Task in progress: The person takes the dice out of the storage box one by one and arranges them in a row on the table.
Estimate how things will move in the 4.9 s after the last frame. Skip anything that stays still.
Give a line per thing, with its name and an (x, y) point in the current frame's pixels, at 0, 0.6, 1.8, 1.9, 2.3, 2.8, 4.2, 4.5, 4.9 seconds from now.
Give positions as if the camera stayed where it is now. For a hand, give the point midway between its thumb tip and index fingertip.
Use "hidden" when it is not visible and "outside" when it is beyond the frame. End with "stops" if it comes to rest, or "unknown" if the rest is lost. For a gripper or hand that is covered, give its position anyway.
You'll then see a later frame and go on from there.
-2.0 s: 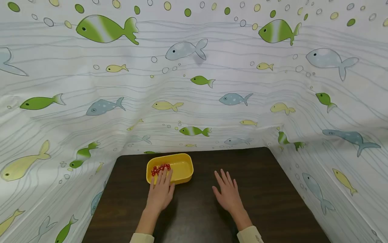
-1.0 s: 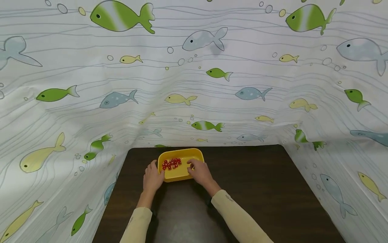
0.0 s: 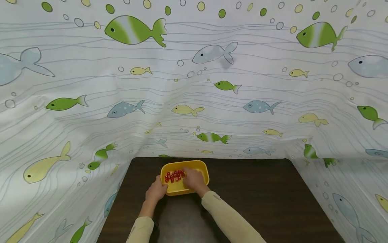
red die: hidden (184, 176) (192, 175) (194, 172) (205, 164) (213, 170) (212, 173) stops
right hand: (180, 177) (179, 180) (185, 177) (188, 176) (199, 167) (208, 173) (208, 177) (209, 174) (207, 166)

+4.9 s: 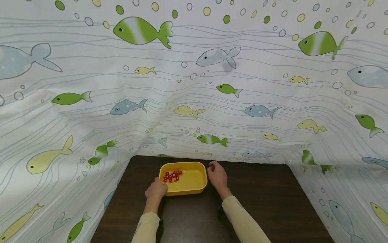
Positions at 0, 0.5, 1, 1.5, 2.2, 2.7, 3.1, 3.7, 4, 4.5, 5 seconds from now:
red die: hidden hidden hidden hidden (178, 179) (181, 179) (182, 178) (187, 176) (191, 173) (205, 168) (216, 175)
right hand: (206, 168) (183, 175) (175, 181) (173, 181) (173, 183) (176, 186) (176, 185) (181, 178) (185, 176) (199, 170) (210, 177)

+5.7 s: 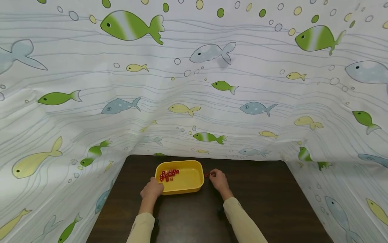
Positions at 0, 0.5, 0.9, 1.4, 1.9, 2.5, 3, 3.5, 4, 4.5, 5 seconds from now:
red die: (172, 180) (172, 180) (172, 180) (172, 180) (172, 180) (172, 181) (177, 180) (177, 179) (180, 177) (187, 173) (194, 170)
right hand: (207, 176) (207, 176) (206, 169) (181, 176) (170, 184) (168, 186) (172, 187) (172, 186) (174, 182) (180, 176) (186, 173)

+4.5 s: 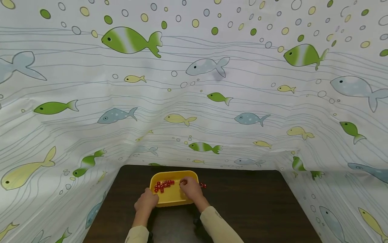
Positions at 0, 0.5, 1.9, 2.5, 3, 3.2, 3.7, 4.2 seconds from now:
red die: (183, 182) (190, 179) (211, 179) (211, 184) (210, 184) (209, 184) (209, 184) hidden
right hand: (176, 185) (182, 181) (205, 179) (206, 187) (205, 187) (205, 187) (205, 185) (197, 175)

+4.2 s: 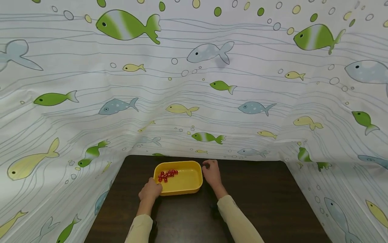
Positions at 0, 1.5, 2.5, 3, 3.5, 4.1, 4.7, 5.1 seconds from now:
red die: hidden (176, 174) (178, 176) (180, 176) (183, 172) (191, 167) (202, 165) (210, 165)
right hand: (200, 167) (172, 178) (173, 182) (175, 180) (176, 175) (184, 169) (197, 166) (205, 165)

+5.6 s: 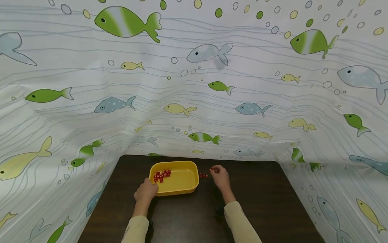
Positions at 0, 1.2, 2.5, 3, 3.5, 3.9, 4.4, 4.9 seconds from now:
red die: (212, 169) (210, 175) stops
right hand: (208, 171) (207, 177) (184, 166) (163, 179) (159, 182) (159, 185) stops

